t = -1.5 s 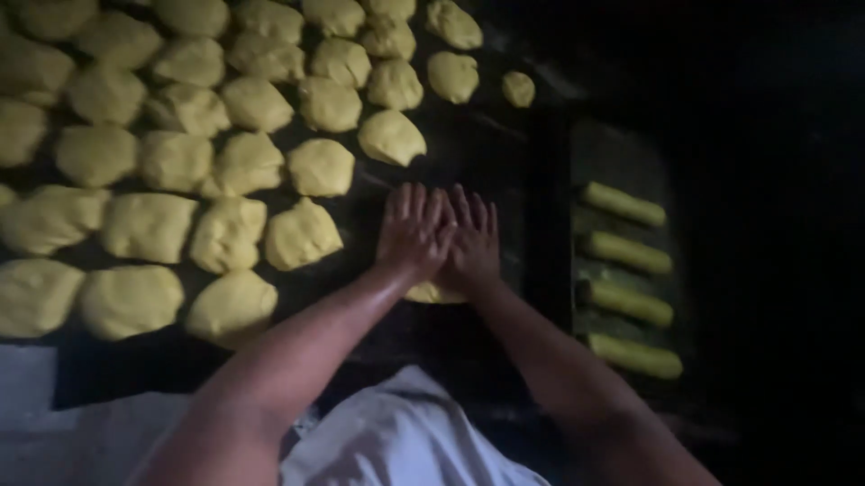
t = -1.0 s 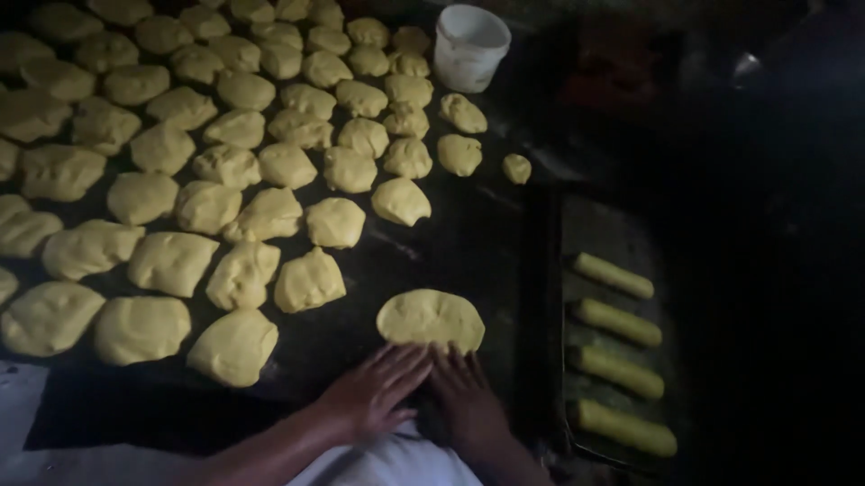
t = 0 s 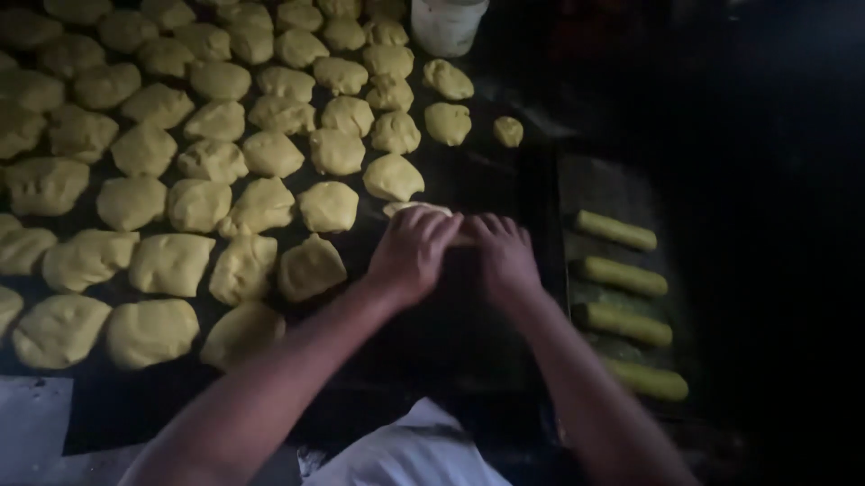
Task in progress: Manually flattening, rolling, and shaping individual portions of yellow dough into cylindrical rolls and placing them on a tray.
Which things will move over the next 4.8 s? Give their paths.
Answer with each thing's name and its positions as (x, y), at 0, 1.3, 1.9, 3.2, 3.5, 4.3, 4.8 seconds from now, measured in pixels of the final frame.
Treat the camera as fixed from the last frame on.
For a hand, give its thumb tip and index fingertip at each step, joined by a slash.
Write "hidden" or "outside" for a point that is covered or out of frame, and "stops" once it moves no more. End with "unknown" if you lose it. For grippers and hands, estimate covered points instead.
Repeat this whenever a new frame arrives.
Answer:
yellow dough portion: (435, 223) (435, 273) (452, 264) (433, 282) (445, 283) (430, 274) (433, 281)
left hand: (440, 245)/(453, 215) (433, 226)/(433, 210) (387, 256)/(380, 242) (424, 244)/(428, 207) (445, 314)/(441, 283) (432, 329)/(433, 285) (443, 233)/(430, 212)
right hand: (459, 254)/(453, 231) (458, 229)/(454, 212) (525, 263)/(528, 254) (437, 237)/(432, 209) (459, 325)/(447, 296) (439, 333)/(436, 289) (423, 243)/(419, 213)

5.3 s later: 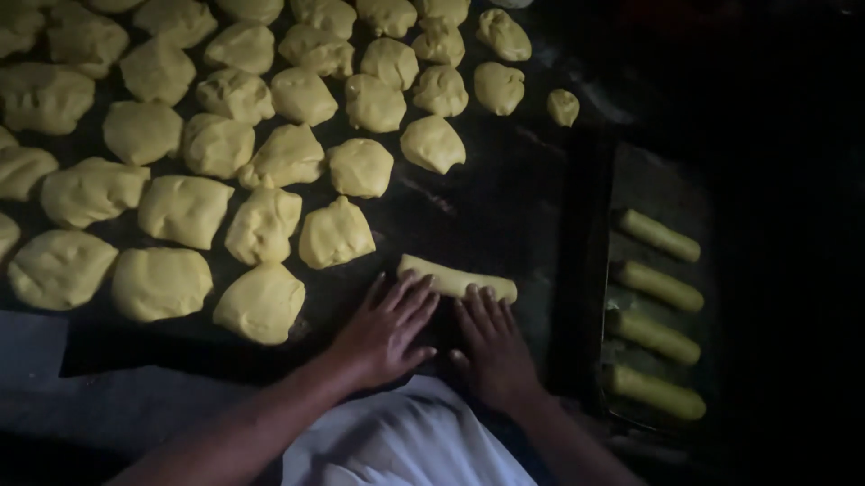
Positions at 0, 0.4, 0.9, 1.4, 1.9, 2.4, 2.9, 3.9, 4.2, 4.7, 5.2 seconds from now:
yellow dough portion: (458, 281) (457, 236) (475, 263) (475, 249) (474, 235) (461, 233) (663, 228) (649, 193) (653, 193) (659, 182) (659, 182)
left hand: (436, 347)/(437, 291) (474, 212)/(463, 167) (479, 267)/(471, 219) (475, 250)/(467, 206) (427, 166)/(450, 144) (431, 220)/(423, 196) (624, 197)/(623, 185) (617, 178)/(642, 171) (626, 183)/(637, 171) (600, 220)/(609, 222) (559, 241)/(574, 217)
right hand: (455, 346)/(461, 291) (462, 209)/(470, 173) (473, 275)/(480, 232) (482, 251)/(478, 216) (593, 184)/(556, 150) (497, 245)/(508, 236) (696, 229)/(716, 225) (667, 215)/(663, 200) (678, 214)/(679, 202) (659, 246)/(666, 230) (664, 245)/(665, 233)

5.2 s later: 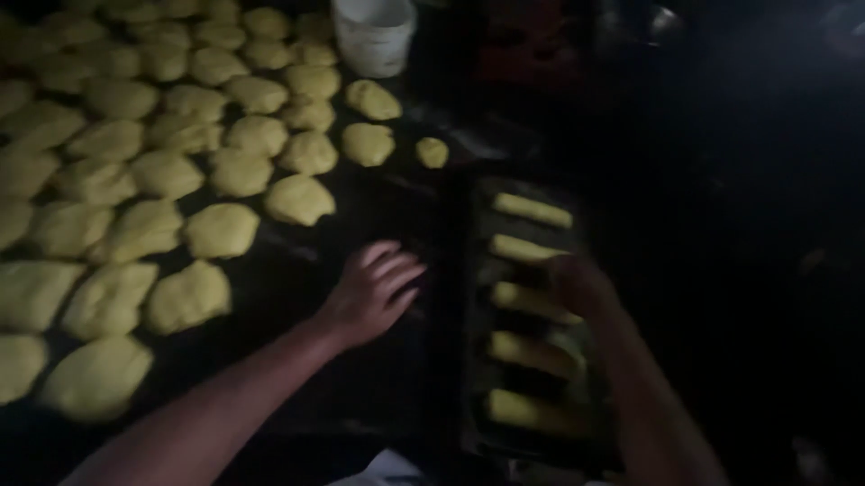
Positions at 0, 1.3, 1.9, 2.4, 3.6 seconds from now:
yellow dough portion: (299, 200) (316, 198) (279, 363) (262, 373) (322, 322)
left hand: (413, 297)/(421, 269) (215, 403)/(208, 372) (215, 417)/(206, 385) (264, 308)/(241, 251) (318, 304)/(320, 269)
right hand: (564, 272)/(563, 259) (306, 201)/(319, 195) (269, 299)/(300, 281) (261, 329)/(270, 275) (330, 312)/(320, 283)

